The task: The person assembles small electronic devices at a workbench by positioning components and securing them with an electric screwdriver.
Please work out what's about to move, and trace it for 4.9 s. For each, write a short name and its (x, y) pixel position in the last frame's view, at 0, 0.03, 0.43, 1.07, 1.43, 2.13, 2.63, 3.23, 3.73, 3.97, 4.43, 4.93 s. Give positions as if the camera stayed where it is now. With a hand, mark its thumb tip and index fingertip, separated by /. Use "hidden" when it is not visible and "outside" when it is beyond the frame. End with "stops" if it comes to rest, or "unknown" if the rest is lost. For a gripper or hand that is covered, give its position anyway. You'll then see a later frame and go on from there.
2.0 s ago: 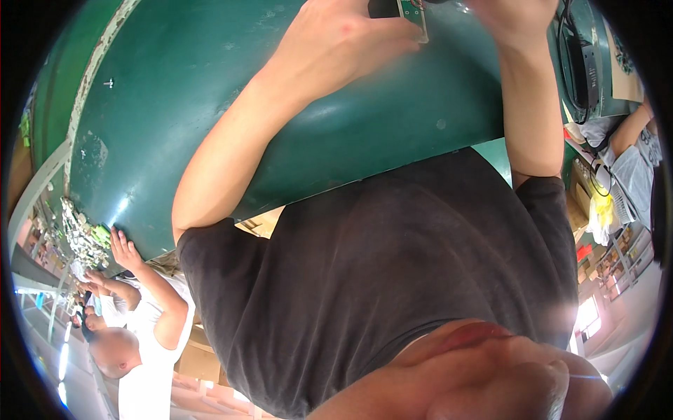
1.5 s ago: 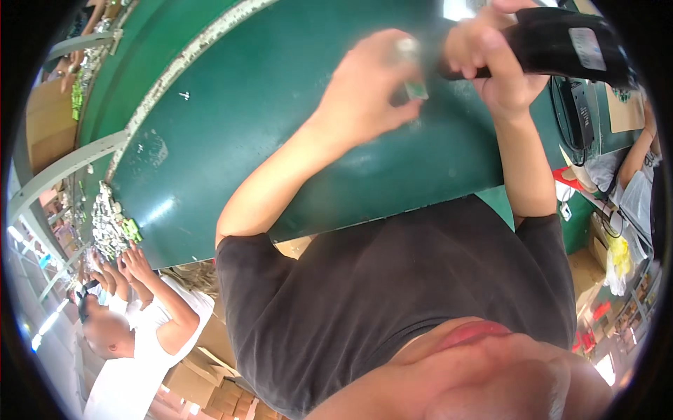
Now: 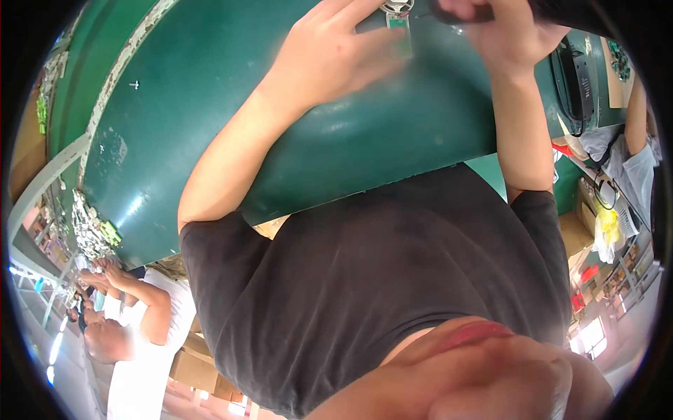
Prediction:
black electric screwdriver: (557, 10) (554, 9) (519, 6) outside outside outside (584, 27) (522, 4) outside outside outside outside
mini fan housing with circuit board: (399, 21) (396, 22) (376, 31) hidden hidden hidden hidden hidden hidden hidden hidden hidden
mini fan housing with circuit board: hidden hidden hidden hidden hidden hidden (425, 14) (396, 29) (411, 29) (418, 31) outside hidden
left hand: (402, 45)/(407, 19) (404, 46)/(410, 20) (399, 54)/(403, 29) outside unknown

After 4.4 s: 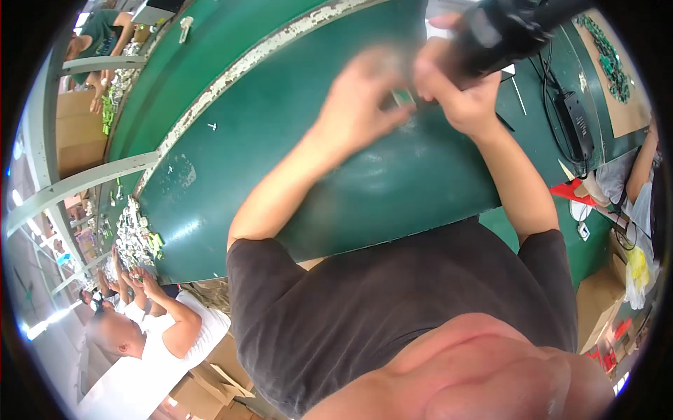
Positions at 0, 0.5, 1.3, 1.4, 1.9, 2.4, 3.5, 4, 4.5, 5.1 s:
black electric screwdriver: (492, 37) (473, 34) (517, 62) (508, 64) (490, 70) (504, 72) (587, 64) (520, 59) (484, 69) (509, 52)
mini fan housing with circuit board: (397, 86) hidden hidden hidden hidden hidden (161, 36) stops
mini fan housing with circuit board: hidden hidden (405, 101) (399, 103) (390, 112) (403, 105) hidden hidden hidden hidden
mini fan housing with circuit board: hidden hidden hidden hidden hidden hidden (379, 38) (415, 96) (404, 104) (327, 48)
left hand: (405, 107)/(406, 78) outside (427, 125)/(424, 110) (429, 124)/(425, 112) (429, 126)/(427, 112) (426, 123)/(426, 108) (349, 44)/(369, 29) (420, 124)/(431, 110) (419, 126)/(424, 112) (333, 58)/(327, 41)
right hand: (415, 66)/(426, 34) (411, 70)/(414, 26) (460, 42)/outside (444, 51)/outside (422, 58)/(428, 5) (441, 62)/(445, 25) (541, 30)/(556, 16) (465, 37)/outside (425, 58)/(439, 16) (441, 51)/(462, 16)

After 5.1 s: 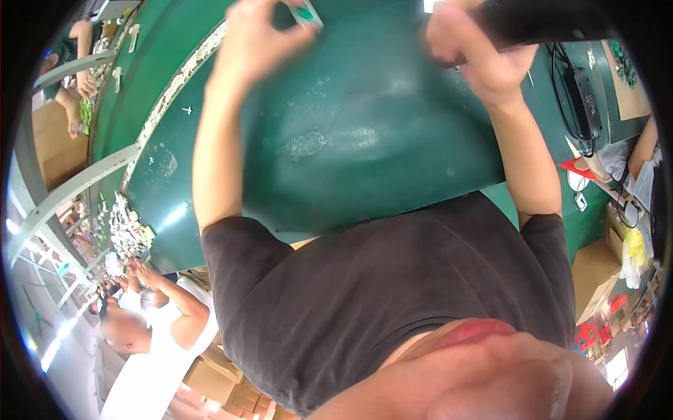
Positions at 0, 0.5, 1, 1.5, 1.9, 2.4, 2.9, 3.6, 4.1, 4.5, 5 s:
black electric screwdriver: (526, 19) (503, 24) (510, 40) (511, 47) (497, 47) (496, 64) (496, 25) (428, 21) hidden (544, 28) (492, 39)
mini fan housing with circuit board: (302, 10) hidden hidden hidden hidden hidden (133, 28) stops
mini fan housing with circuit board: hidden hidden (407, 52) (420, 69) (420, 71) (420, 75) outside hidden hidden hidden hidden
left hand: (312, 22)/(305, 4) outside (418, 87)/(418, 70) (421, 94)/(421, 75) (423, 95)/(424, 77) (426, 97)/(433, 67) (361, 22)/(349, 4) outside (390, 75)/(415, 74) (418, 91)/(414, 71) (416, 98)/(413, 80)

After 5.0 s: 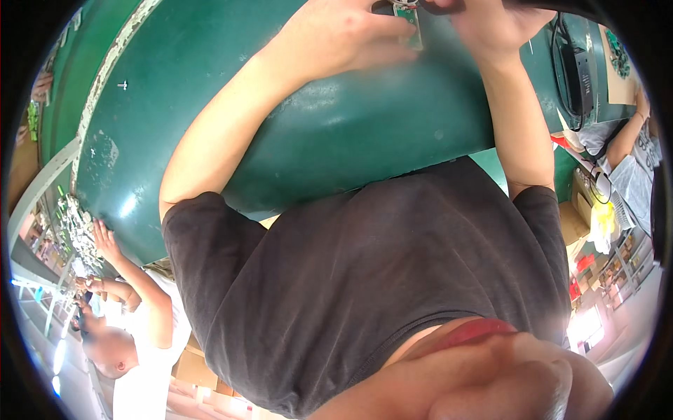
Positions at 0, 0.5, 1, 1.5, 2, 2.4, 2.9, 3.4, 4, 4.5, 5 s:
black electric screwdriver: (531, 3) outside outside hidden hidden hidden (572, 24) (530, 17) (525, 11) outside outside
mini fan housing with circuit board: (407, 18) (418, 18) outside hidden hidden hidden hidden hidden hidden hidden hidden
mini fan housing with circuit board: hidden hidden hidden hidden hidden hidden (467, 3) (417, 31) (416, 24) (453, 24) hidden

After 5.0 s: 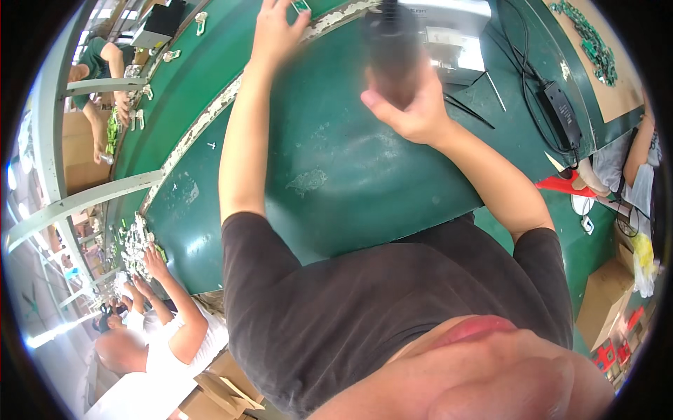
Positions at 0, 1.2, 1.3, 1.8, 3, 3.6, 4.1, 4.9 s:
black electric screwdriver: (393, 52) (479, 62) (476, 65) (441, 82) (408, 57) (544, 62) hidden hidden
mini fan housing with circuit board: (298, 5) hidden hidden hidden (160, 72) stops
mini fan housing with circuit board: hidden (379, 120) (377, 121) (366, 126) hidden hidden hidden hidden
mini fan housing with circuit board: hidden hidden hidden hidden hidden hidden (373, 115) (373, 134)
left hand: (314, 12)/outside (398, 135)/(396, 118) (399, 131)/(397, 116) (403, 140)/(401, 120) outside (356, 36)/(349, 28) (401, 134)/(398, 119) (397, 142)/(395, 125)
right hand: (365, 92)/(379, 44) (427, 41)/outside (422, 48)/(428, 3) (393, 76)/(399, 40) (371, 100)/(370, 69) (470, 39)/(487, 2) unknown

